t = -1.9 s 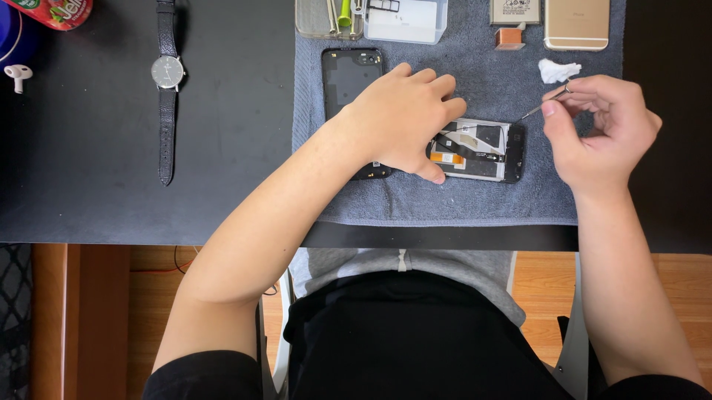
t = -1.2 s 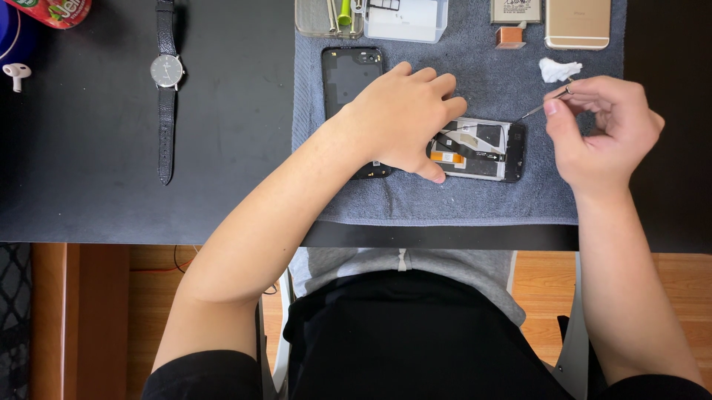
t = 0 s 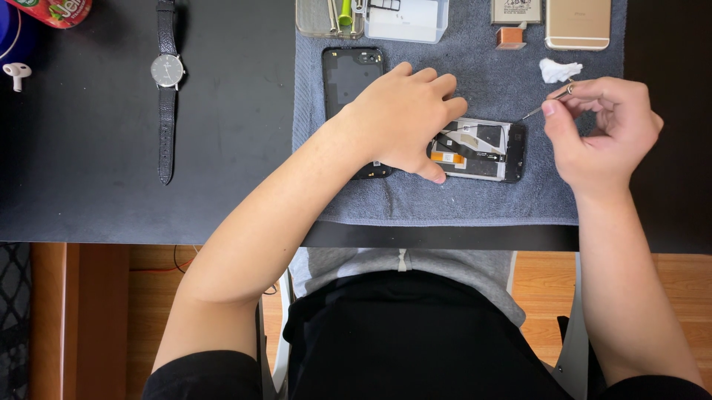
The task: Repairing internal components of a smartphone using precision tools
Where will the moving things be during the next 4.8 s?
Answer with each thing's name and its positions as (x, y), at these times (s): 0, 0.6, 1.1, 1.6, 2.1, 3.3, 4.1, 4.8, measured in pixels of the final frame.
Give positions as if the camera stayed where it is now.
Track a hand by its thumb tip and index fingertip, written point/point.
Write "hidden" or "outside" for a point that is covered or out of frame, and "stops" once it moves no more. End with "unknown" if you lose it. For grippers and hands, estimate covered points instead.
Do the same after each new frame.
thin silver precision screwdriver: (546, 103) (546, 103) (559, 99) (530, 35) outside (591, 93) (574, 108) (572, 108)
right hand: (552, 95)/(577, 92) (551, 91)/(573, 87) (565, 83)/(595, 82) (512, 9)/(543, 5) outside (613, 68)/(655, 69) (592, 85)/(626, 89) (593, 84)/(625, 88)

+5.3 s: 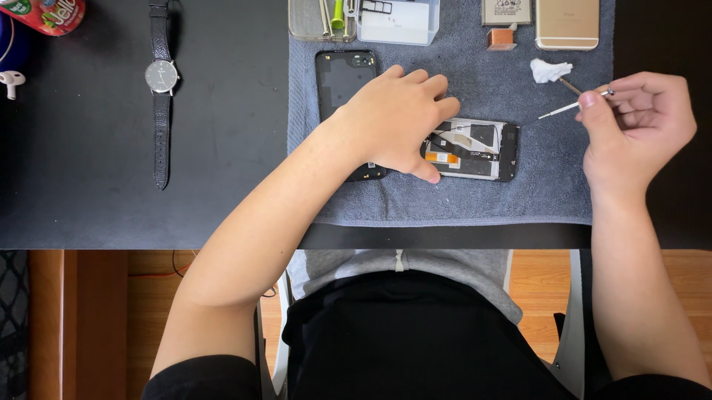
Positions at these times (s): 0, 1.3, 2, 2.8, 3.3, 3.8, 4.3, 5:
thin silver precision screwdriver: (567, 108) (562, 111) (562, 116) (559, 118) (561, 117) (560, 121) stops
left hand: (434, 184)/(443, 115) (434, 183)/(444, 114) (435, 184)/(444, 114) (499, 147)/(488, 121) (499, 129)/(495, 131) (500, 127)/(505, 129) (499, 131)/(505, 125) (497, 133)/(510, 110)
right hand: (586, 84)/(617, 89) (577, 94)/(605, 97) (574, 102)/(601, 111) (586, 104)/(611, 105) (588, 105)/(609, 104) stops

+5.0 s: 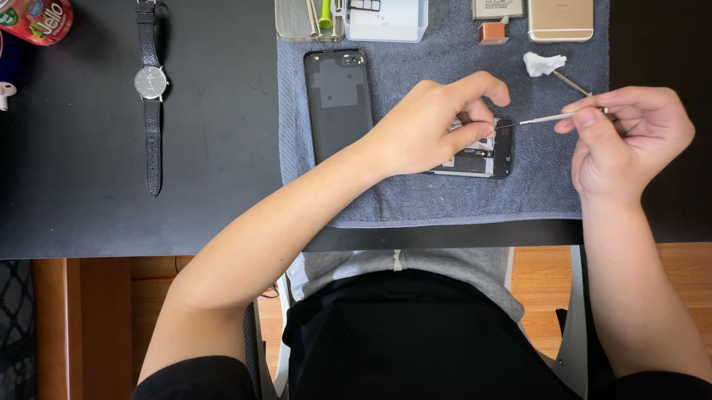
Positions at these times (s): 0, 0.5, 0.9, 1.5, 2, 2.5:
thin silver precision screwdriver: (554, 118) (554, 118) (549, 119) (572, 104) (564, 105) (559, 105)
left hand: (490, 131)/(502, 107) (489, 132)/(500, 107) (486, 133)/(498, 106) (470, 151)/(473, 101) (458, 182)/(451, 121) (456, 182)/(451, 121)
right hand: (582, 104)/(605, 103) (582, 104)/(604, 103) (572, 106)/(599, 104) (598, 84)/(647, 82) (586, 84)/(621, 91) (577, 87)/(609, 94)

